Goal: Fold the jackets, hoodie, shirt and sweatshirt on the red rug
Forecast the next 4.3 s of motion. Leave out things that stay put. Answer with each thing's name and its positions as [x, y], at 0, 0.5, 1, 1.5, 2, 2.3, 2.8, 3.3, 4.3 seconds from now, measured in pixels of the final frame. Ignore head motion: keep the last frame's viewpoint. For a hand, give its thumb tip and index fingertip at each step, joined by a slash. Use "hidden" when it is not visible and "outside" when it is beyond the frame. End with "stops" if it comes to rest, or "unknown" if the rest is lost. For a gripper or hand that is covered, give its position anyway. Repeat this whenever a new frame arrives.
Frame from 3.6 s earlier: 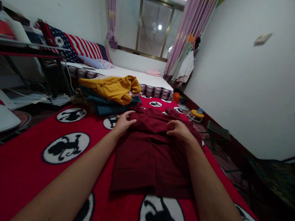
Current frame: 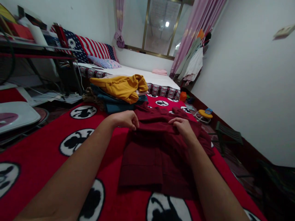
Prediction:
left hand: [135, 130]/[138, 129] [138, 129]/[132, 130] [137, 132]/[133, 131] [140, 131]/[134, 131] [139, 116]/[139, 115] [136, 115]/[136, 115] [135, 113]/[135, 113] [136, 114]/[136, 114] [155, 133]/[154, 122]
right hand: [173, 125]/[169, 124] [150, 119]/[147, 118] [141, 108]/[141, 109] [150, 110]/[151, 112] [163, 115]/[165, 115] [153, 123]/[154, 120] [148, 139]/[147, 138] [165, 120]/[167, 121] [160, 128]/[159, 124]

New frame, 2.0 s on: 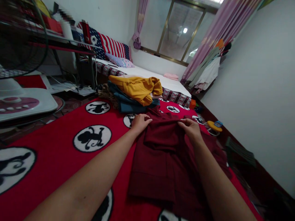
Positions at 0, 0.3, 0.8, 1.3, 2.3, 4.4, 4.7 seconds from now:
maroon sweatshirt: [171, 157] [172, 158] [172, 160] [169, 156] [170, 160] [173, 156] [178, 163]
left hand: [151, 120]/[150, 119] [147, 118]/[148, 118] [147, 116]/[146, 115] [148, 117]/[148, 117] [166, 140]/[166, 129] [167, 130]/[168, 131] [183, 158]/[182, 153]
right hand: [177, 123]/[178, 123] [166, 130]/[167, 127] [159, 146]/[159, 145] [178, 128]/[179, 130] [171, 136]/[171, 132] [195, 132]/[195, 132] [211, 104]/[206, 104]

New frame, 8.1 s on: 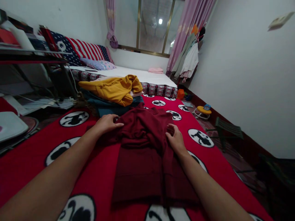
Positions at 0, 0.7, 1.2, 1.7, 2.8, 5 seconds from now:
maroon sweatshirt: [148, 150] [147, 149] [151, 150] [154, 148] [147, 152] [160, 154]
left hand: [124, 124]/[119, 118] [95, 107]/[86, 104] [145, 156]/[154, 150] [151, 151]/[157, 151] [148, 148]/[145, 126] [161, 149]/[165, 137]
right hand: [166, 131]/[167, 124] [167, 131]/[167, 126] [172, 130]/[171, 128] [169, 132]/[169, 131] [155, 115]/[155, 116] [199, 111]/[193, 112]

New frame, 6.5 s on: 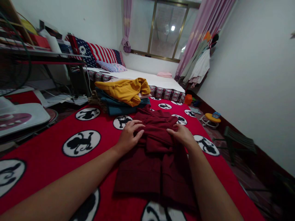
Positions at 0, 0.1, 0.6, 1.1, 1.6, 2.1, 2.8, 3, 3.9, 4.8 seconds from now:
left hand: [143, 130]/[146, 128] [148, 137]/[151, 132] [157, 138]/[156, 140] [173, 125]/[170, 124] [169, 120]/[168, 120] [159, 138]/[161, 132] [154, 135]/[155, 131] [155, 136]/[156, 131] [159, 147]/[161, 140] [159, 141]/[159, 140]
right hand: [168, 130]/[172, 128] [169, 132]/[171, 128] [165, 135]/[168, 133] [154, 146]/[152, 147] [152, 149]/[151, 150] [166, 128]/[166, 128] [166, 131]/[169, 128] [172, 130]/[170, 129] [179, 128]/[180, 126] [163, 134]/[163, 132]

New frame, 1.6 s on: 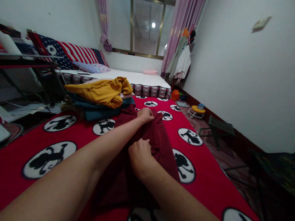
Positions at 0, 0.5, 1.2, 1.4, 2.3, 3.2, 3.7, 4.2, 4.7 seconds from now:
left hand: [154, 118]/[153, 118] [144, 138]/[146, 131] [138, 136]/[139, 131] [139, 137]/[139, 132] [143, 148]/[144, 140] [143, 141]/[143, 140] [137, 138]/[136, 140] [126, 123]/[126, 120] [136, 137]/[137, 125]
right hand: [137, 151]/[136, 152] [149, 127]/[150, 127] [152, 129]/[155, 126] [157, 127]/[156, 127] [164, 124]/[164, 122] [148, 133]/[148, 131] [146, 130]/[148, 130] [157, 123]/[157, 122] [145, 133]/[144, 124]

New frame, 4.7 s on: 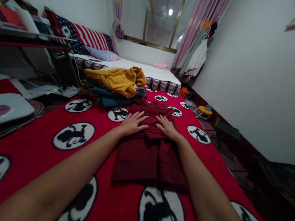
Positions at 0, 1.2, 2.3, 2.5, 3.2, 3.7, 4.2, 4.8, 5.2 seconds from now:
maroon sweatshirt: [150, 144] [149, 141] [150, 150] [156, 121] [152, 121] [151, 121] [151, 121] [154, 119] [168, 106]
left hand: [148, 127]/[149, 117] [124, 150]/[120, 152] [108, 164]/[126, 164] [132, 109]/[131, 113] [136, 114]/[141, 106] [156, 120]/[158, 113] [152, 111]/[151, 105] [151, 105]/[151, 101] [148, 108]/[153, 106]
right hand: [156, 125]/[155, 117] [166, 181]/[162, 163] [183, 168]/[172, 166] [185, 126]/[179, 124] [170, 126]/[169, 120] [158, 117]/[157, 110] [160, 115]/[165, 110] [169, 109]/[172, 108] [181, 117]/[182, 112]

